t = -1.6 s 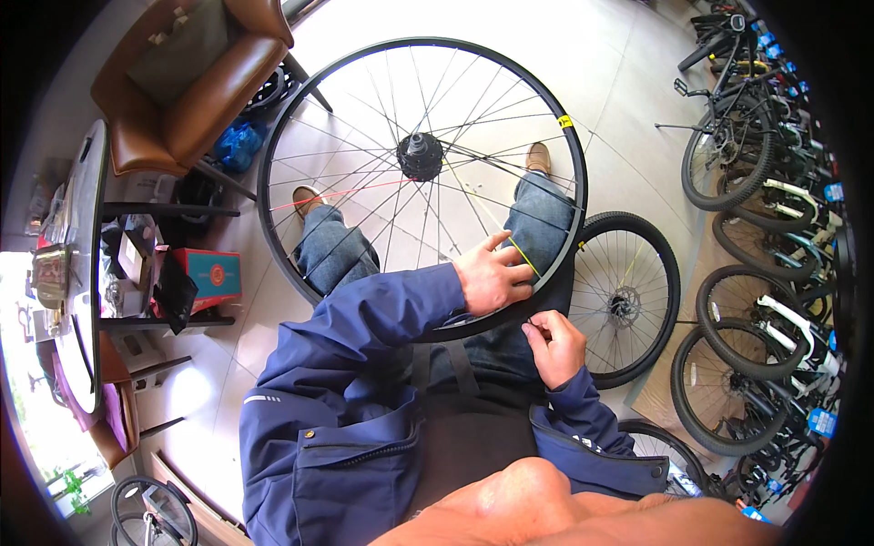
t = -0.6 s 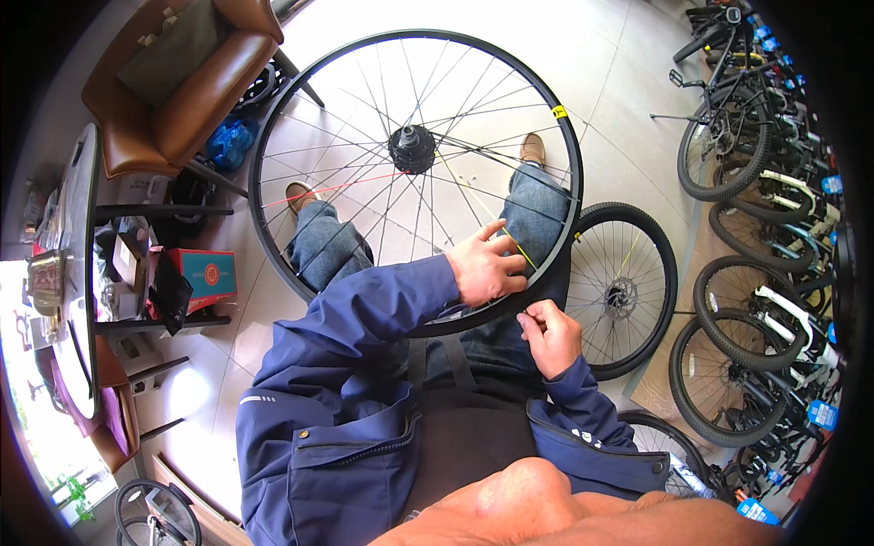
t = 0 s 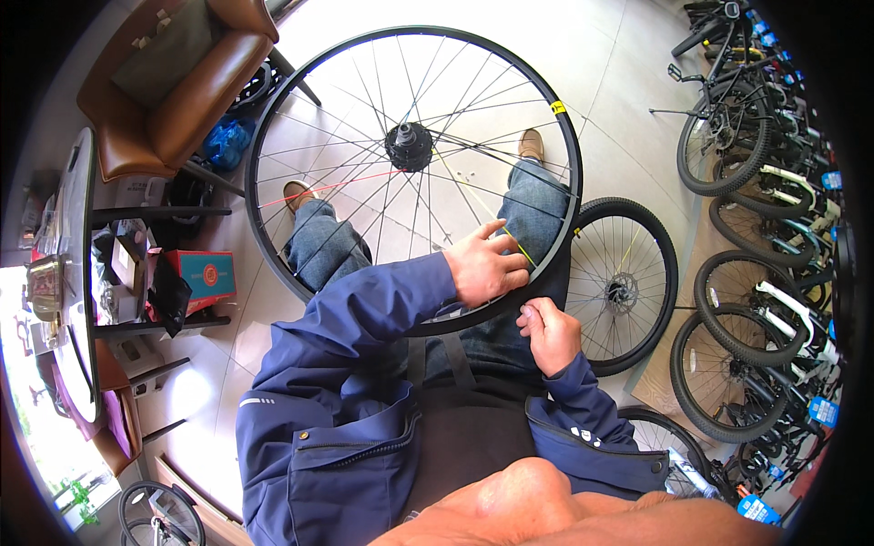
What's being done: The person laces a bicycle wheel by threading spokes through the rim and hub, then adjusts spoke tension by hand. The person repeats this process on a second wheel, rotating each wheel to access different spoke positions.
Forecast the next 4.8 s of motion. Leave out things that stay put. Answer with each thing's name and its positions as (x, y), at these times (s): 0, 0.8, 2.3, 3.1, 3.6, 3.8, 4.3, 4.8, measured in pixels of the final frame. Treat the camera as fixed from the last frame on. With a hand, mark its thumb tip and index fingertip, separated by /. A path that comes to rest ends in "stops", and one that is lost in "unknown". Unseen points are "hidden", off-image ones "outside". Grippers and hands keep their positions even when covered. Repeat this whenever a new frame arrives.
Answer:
right hand: (524, 311)/(527, 309) (519, 311)/(525, 310) (522, 311)/(524, 313) (524, 323)/(524, 321) stops

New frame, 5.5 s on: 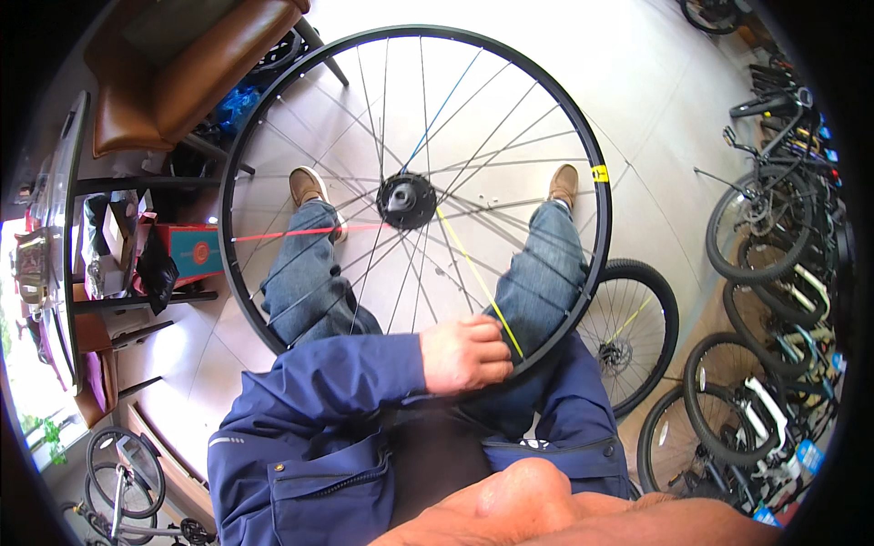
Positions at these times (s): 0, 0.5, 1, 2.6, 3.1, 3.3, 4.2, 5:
black bicycle wheel with colored spokes and no tire: (412, 205) (419, 202) (416, 198) (402, 232) stops
small silver spoke nipple: hidden (488, 207) hidden (531, 237) (536, 248) (536, 251) (531, 262) (530, 268)
left hand: (490, 381)/(506, 369) (491, 376)/(511, 360) (489, 380)/(507, 366) (483, 289)/(495, 290) (486, 297)/(501, 295) (488, 300)/(502, 298) (491, 316)/(496, 308) (492, 321)/(501, 312)
right hand: (514, 273)/(515, 271) (492, 216)/(498, 212) (503, 295)/(505, 289) (519, 356)/(520, 343) (514, 341)/(518, 329) (515, 341)/(520, 329) (512, 338)/(522, 337) (512, 338)/(515, 337)

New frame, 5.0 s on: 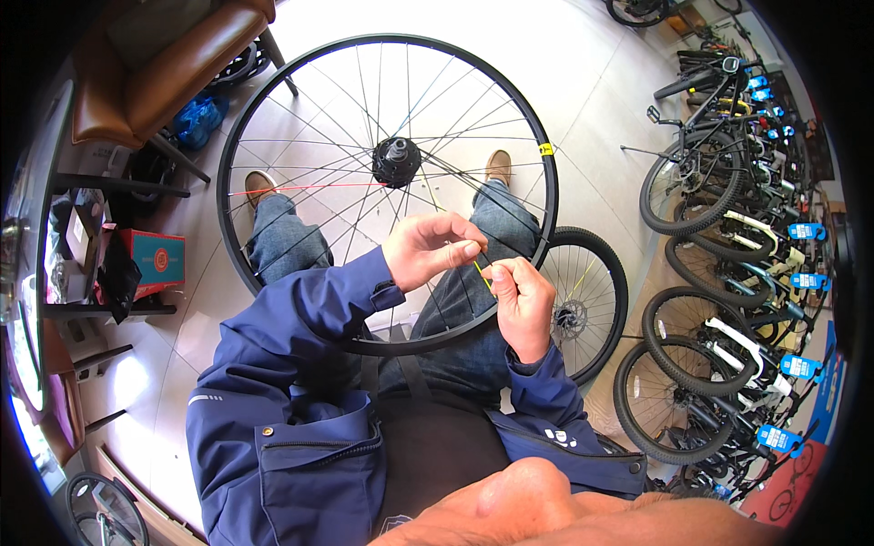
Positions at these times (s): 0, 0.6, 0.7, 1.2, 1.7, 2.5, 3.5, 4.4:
thin metal spoke nipple insertion tool: (489, 262) (488, 261) (488, 261) (485, 262) (484, 267) (605, 176) hidden (537, 198)
left hand: (473, 250)/(478, 246) (472, 253)/(474, 247) (472, 253)/(474, 248) (472, 256)/(480, 250) (472, 262)/(484, 258) (404, 186)/(404, 170) (376, 164)/(345, 170) (380, 179)/(346, 182)
right hand: (491, 267)/(491, 271) (489, 266)/(495, 267) (491, 264)/(495, 266) (491, 267)/(480, 276) (485, 273)/(477, 280) (584, 167)/(583, 172) (531, 247)/(554, 235) (521, 206)/(526, 200)

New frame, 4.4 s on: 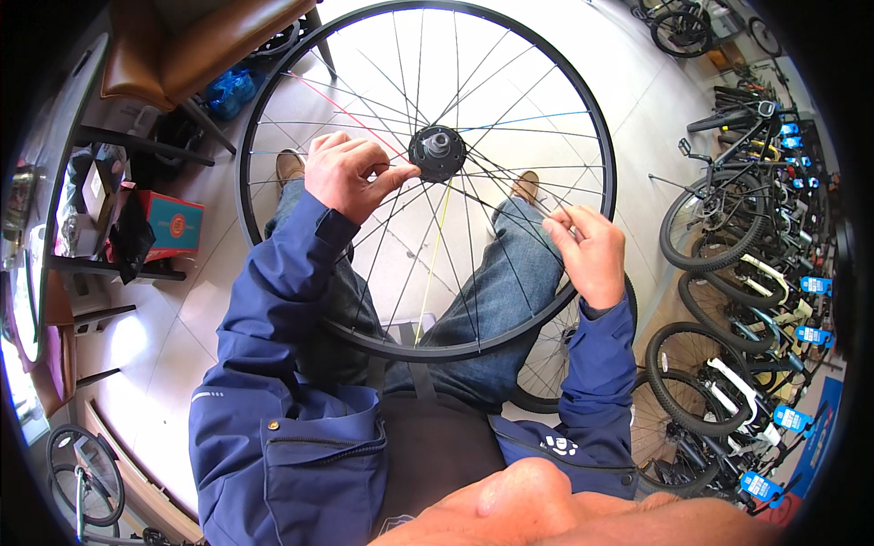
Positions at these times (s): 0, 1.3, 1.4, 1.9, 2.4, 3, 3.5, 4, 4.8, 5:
thin metal spoke nipple insertion tool: (568, 218) (496, 252) (495, 256) (502, 265) hidden hidden hidden hidden (507, 281) (505, 282)
right hand: (551, 224)/(556, 219) (484, 270)/(489, 267) (483, 274)/(484, 268) (488, 281)/(486, 281) (473, 271)/(476, 260) (517, 245)/(526, 239) (531, 223)/(545, 214) (480, 284)/(477, 277) (489, 284)/(481, 286) (490, 288)/(481, 284)

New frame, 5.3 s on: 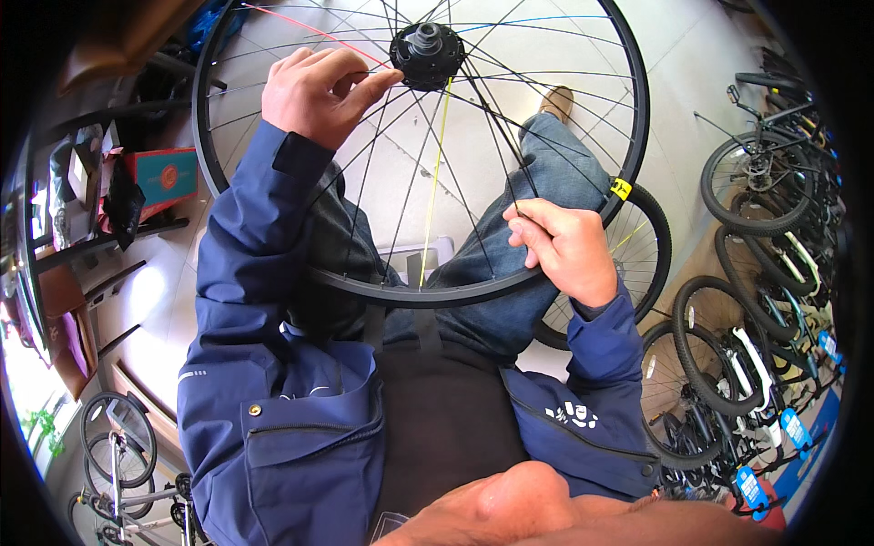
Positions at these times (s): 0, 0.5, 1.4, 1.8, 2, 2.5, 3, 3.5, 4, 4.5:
black bicycle wheel with colored spokes and no tire: (422, 101) (419, 101) (420, 99) (422, 87) (427, 80) (430, 67) (427, 67) (420, 75) (417, 82) (414, 82)
small silver spoke nipple: hidden hidden hidden hidden hidden (494, 117) (495, 128) (509, 145) (546, 196) (543, 196)
left hand: (400, 84)/(361, 80) (391, 80)/(369, 65) (490, 207)/(508, 200) (485, 213)/(507, 205) (472, 219)/(504, 205) (469, 223)/(504, 194) (476, 214)/(507, 195) (506, 212)/(512, 198) (527, 206)/(541, 193) (530, 195)/(537, 188)
right hand: (520, 226)/(512, 215) (512, 228)/(508, 220) (511, 233)/(507, 219) (675, 221)/(650, 210) (579, 185)/(571, 189) (497, 132)/(504, 121) (493, 134)/(498, 133) (601, 247)/(602, 244) (547, 200)/(559, 188) (594, 209)/(590, 196)

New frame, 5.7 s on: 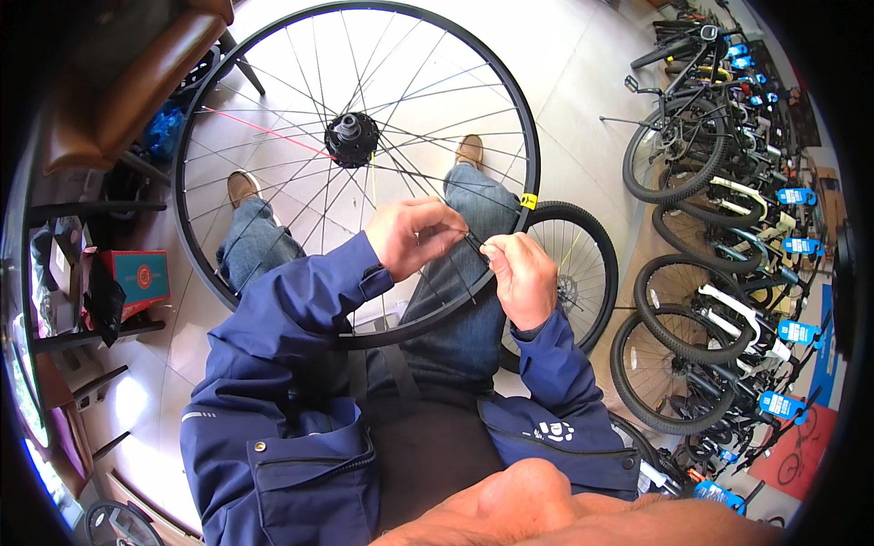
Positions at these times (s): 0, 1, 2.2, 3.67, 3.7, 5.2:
thin metal spoke nipple insertion tool: (482, 248) (487, 304) (485, 303) hidden hidden hidden
left hand: (454, 236)/(462, 228) (447, 259)/(439, 247) (446, 257)/(436, 243) (449, 284)/(466, 273) stops
right hand: (487, 249)/(492, 245) (491, 310)/(494, 304) (486, 307)/(490, 302) (478, 303)/(485, 301) stops

